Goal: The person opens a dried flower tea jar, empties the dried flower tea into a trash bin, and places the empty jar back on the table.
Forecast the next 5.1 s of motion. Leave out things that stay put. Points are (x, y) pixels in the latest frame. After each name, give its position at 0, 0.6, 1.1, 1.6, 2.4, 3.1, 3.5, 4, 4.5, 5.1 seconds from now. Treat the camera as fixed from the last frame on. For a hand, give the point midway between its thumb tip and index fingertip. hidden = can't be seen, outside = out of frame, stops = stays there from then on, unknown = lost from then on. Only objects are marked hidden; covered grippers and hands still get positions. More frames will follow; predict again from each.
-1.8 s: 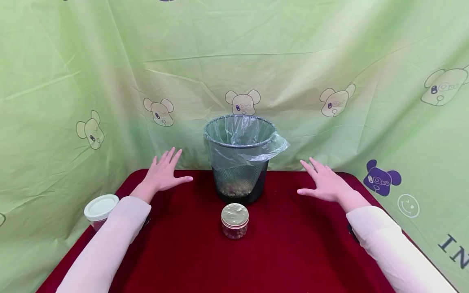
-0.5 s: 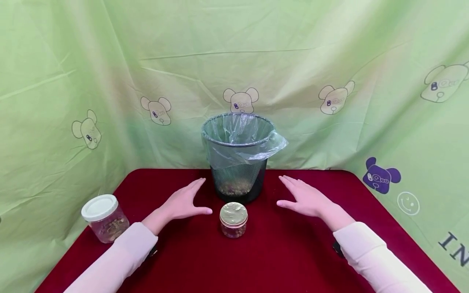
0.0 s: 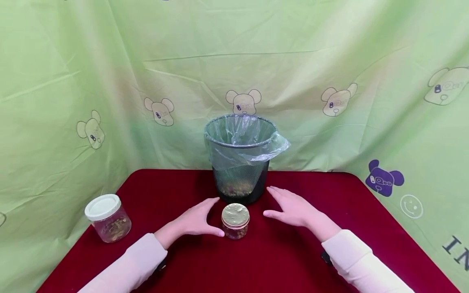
left hand: (225, 215) (235, 222) (237, 224) stops
right hand: (271, 202) (255, 213) (247, 217) (240, 225) (239, 224) (239, 222) stops

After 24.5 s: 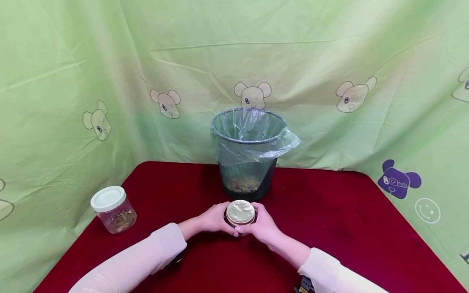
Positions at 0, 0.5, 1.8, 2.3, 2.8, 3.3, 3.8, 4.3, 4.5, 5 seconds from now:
gold metal jar lid: (240, 212) (240, 212) (241, 210) (243, 206) (256, 200) (266, 198) (270, 201) (269, 206) (268, 207) (267, 209)
right hand: (247, 219) (246, 218) (248, 213) (252, 210) (264, 203) (274, 201) (277, 205) (276, 211) stops

